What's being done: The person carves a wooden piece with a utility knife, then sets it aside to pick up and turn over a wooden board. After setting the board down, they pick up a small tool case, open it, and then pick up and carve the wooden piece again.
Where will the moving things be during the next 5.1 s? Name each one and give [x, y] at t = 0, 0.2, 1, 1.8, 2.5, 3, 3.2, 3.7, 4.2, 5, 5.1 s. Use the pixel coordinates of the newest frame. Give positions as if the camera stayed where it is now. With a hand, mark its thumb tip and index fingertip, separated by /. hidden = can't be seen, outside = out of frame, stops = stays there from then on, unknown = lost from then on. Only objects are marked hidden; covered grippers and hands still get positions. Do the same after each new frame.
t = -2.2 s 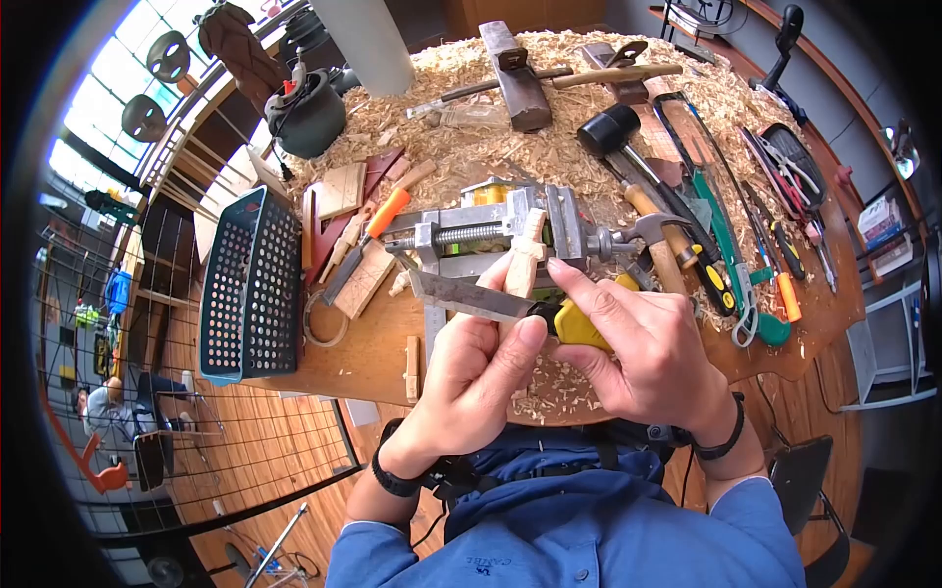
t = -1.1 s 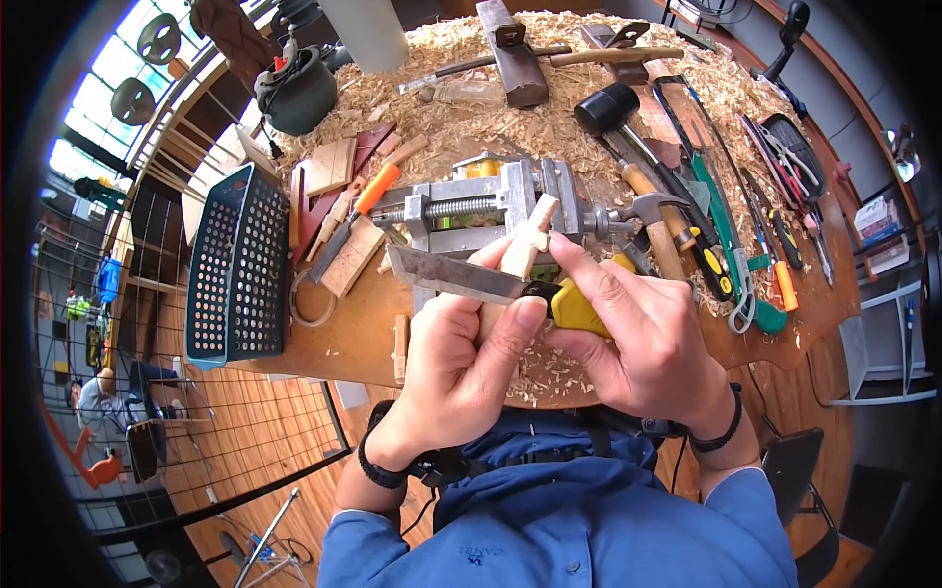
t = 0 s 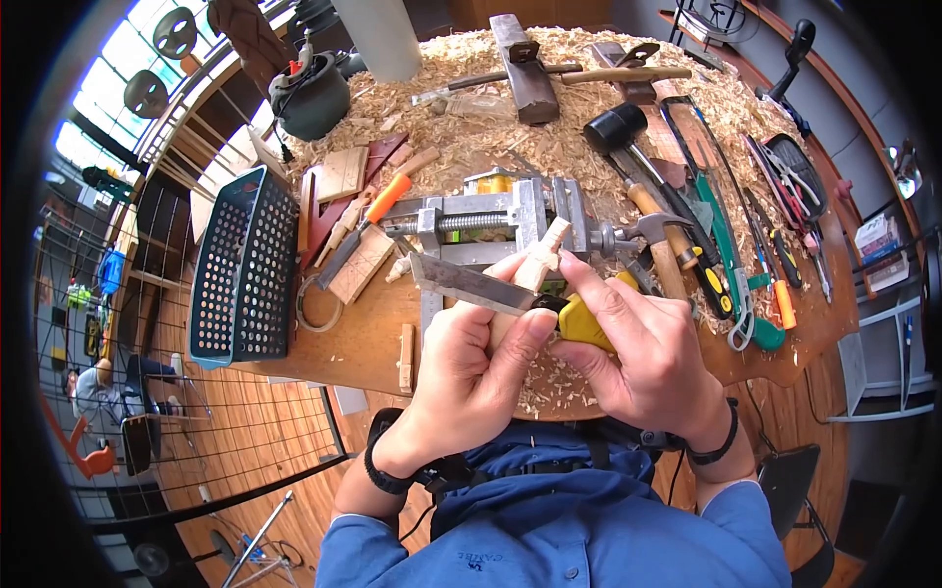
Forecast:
yellow utility knife: [559, 315] [563, 309] [561, 312] [561, 307] [531, 301] [532, 301] [532, 300] [535, 304] stops
small carved wooden piece: [527, 279] [531, 276] [529, 278] [530, 278] [493, 261] [493, 268] stops
left hand: [547, 323]/[549, 257] [543, 323]/[539, 262] [543, 325]/[537, 254] [534, 323]/[521, 274] [520, 308]/[508, 230] [524, 318]/[510, 246] [528, 316]/[510, 247] [530, 320]/[509, 243] stops

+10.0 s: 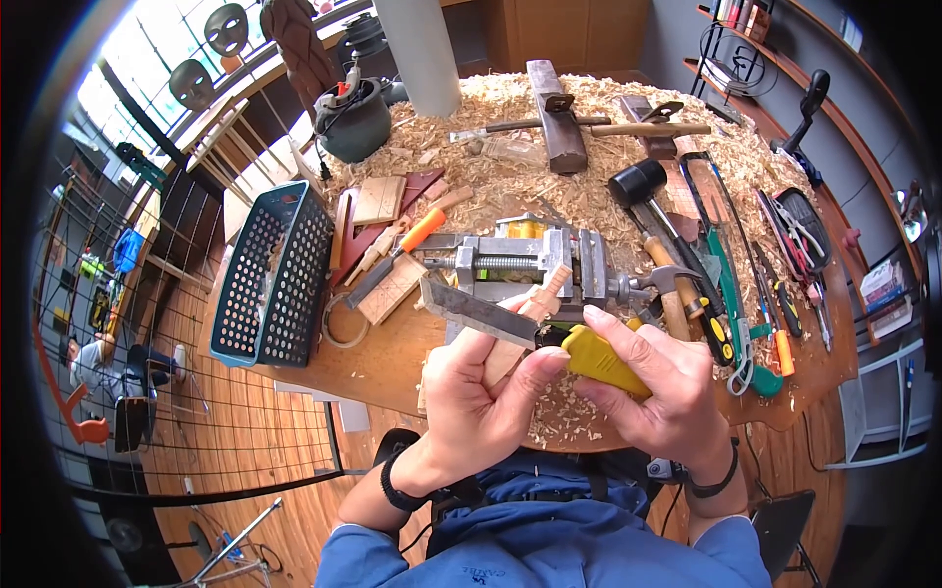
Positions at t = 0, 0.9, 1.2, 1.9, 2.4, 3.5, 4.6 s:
left hand: [562, 357]/[538, 295] [519, 329]/[546, 282] [539, 345]/[526, 273] [539, 347]/[520, 276] [541, 348]/[517, 276] [541, 345]/[522, 279] [540, 340]/[525, 289]
right hand: [580, 392]/[593, 307] [587, 373]/[602, 299] [589, 378]/[600, 301] [582, 385]/[593, 307] [582, 390]/[594, 308] [578, 386]/[593, 305] [587, 384]/[594, 309]

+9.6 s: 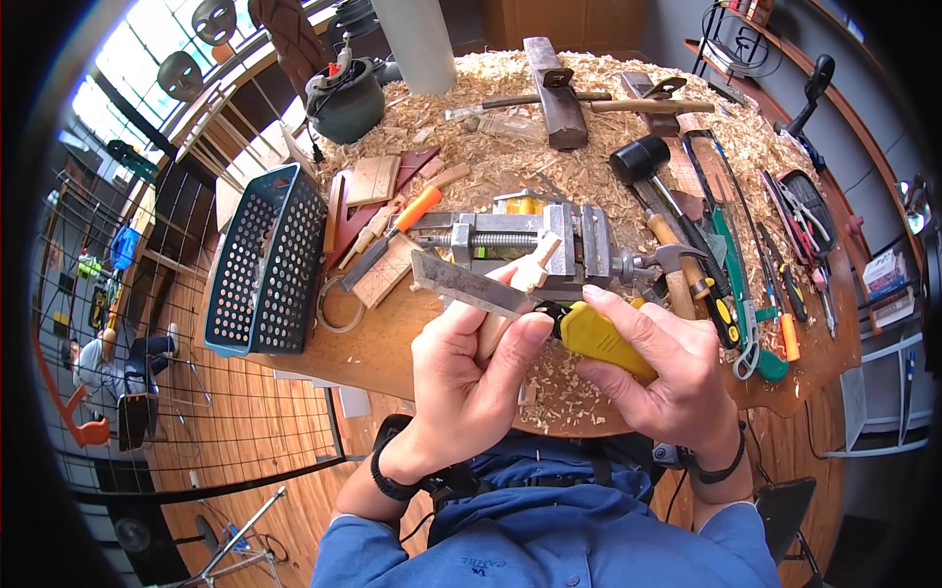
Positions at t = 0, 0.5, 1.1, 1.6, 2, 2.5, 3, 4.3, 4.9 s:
left hand: [538, 330]/[520, 264] [537, 325]/[532, 257] [542, 330]/[528, 258] [540, 326]/[536, 285] [538, 320]/[530, 256] [544, 327]/[537, 289] [538, 329]/[510, 256] [544, 324]/[523, 263] [543, 320]/[524, 278]

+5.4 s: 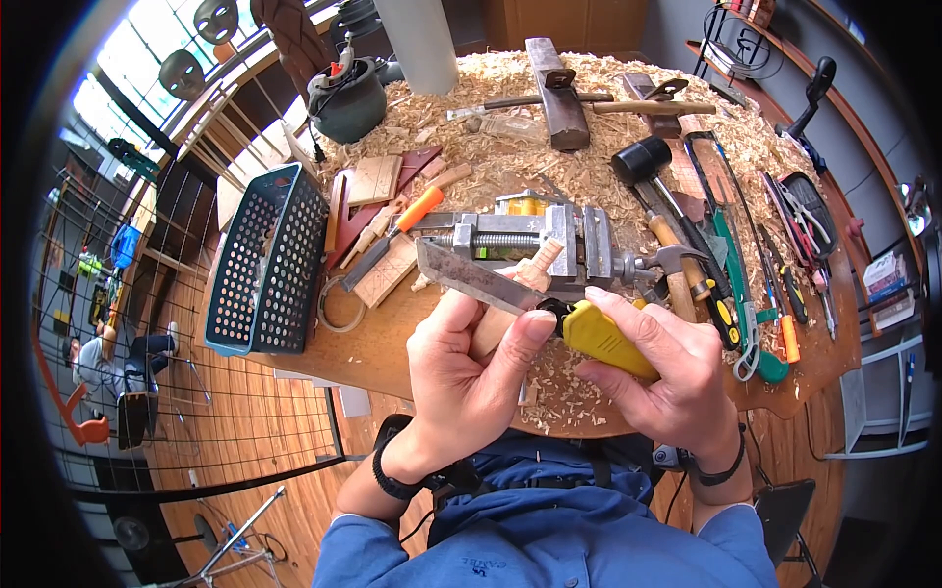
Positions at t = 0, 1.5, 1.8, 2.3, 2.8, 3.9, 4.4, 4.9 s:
yellow utility knife: hidden [500, 315] [501, 314] [528, 305] [539, 317] [653, 243] [660, 266] [642, 309]
small carved wooden piece: [520, 287] [419, 257] [425, 259] [485, 257] [508, 276] [514, 259] [495, 255] [611, 333]
left hand: [546, 321]/[527, 276] [412, 280]/[425, 269] [414, 282]/[427, 275] [474, 282]/[489, 287] [503, 297]/[520, 284] [506, 278]/[530, 243] [477, 266]/[529, 290] [599, 342]/[597, 324]

